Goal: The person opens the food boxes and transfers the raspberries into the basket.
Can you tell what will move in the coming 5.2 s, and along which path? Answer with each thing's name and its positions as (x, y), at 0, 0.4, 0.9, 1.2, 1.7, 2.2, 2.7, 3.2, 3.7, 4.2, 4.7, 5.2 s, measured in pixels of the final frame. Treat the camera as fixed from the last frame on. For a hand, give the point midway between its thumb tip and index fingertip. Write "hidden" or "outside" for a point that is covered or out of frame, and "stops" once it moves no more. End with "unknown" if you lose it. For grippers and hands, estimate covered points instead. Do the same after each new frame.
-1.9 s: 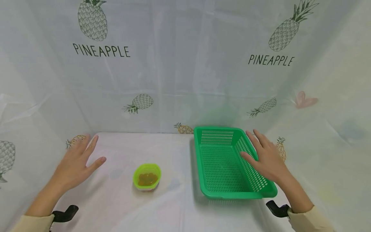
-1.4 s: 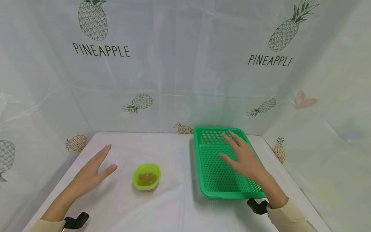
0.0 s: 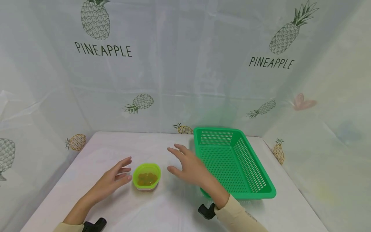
left hand: (130, 168) (131, 170) (133, 174) (134, 176) (136, 178) (137, 178) stops
right hand: (168, 160) (161, 165) (155, 176) (153, 183) (152, 188) stops

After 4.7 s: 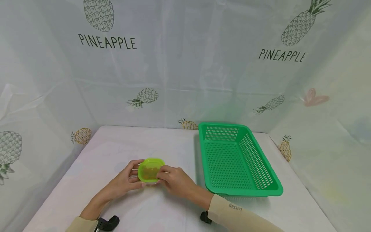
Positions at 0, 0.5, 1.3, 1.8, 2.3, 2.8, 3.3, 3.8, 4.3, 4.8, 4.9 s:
lime green plastic lid: (151, 171) (152, 171) (152, 170) (152, 170) (151, 169) (151, 168) (154, 160) (158, 146) (160, 143) stops
right hand: (156, 184) (156, 183) (157, 184) (157, 183) (156, 175) (161, 170) (164, 160) (167, 150) (169, 146) stops

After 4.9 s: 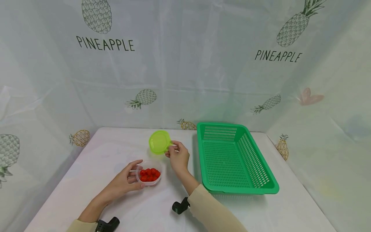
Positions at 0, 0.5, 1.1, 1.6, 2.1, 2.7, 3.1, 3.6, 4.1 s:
lime green plastic lid: (160, 142) (165, 144) (167, 147) (165, 148) (163, 149) stops
right hand: (170, 146) (174, 148) (175, 149) (174, 151) (172, 153) (172, 152) (170, 152) (160, 145) (153, 148)

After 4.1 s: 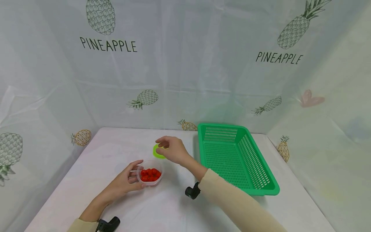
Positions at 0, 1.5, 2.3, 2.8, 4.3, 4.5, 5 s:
red raspberry: hidden hidden (146, 172) (144, 173) (183, 135) (195, 132) (207, 132)
right hand: (155, 148) (146, 172) (144, 174) (142, 174) (183, 137) (195, 134) (208, 134)

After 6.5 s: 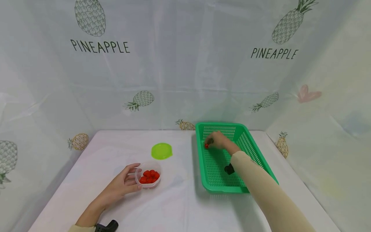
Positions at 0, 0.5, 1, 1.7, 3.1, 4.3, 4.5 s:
right hand: (208, 147) (209, 149) (210, 142) (177, 140) (147, 173) stops

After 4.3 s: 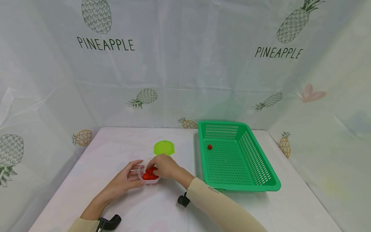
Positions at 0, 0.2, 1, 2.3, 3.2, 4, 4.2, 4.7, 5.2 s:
red raspberry: (150, 171) (149, 171) (149, 170) (197, 133) (212, 135) (214, 144) (215, 145) stops
right hand: (150, 173) (149, 173) (148, 171) (197, 136) (214, 137) (216, 146) (216, 147) stops

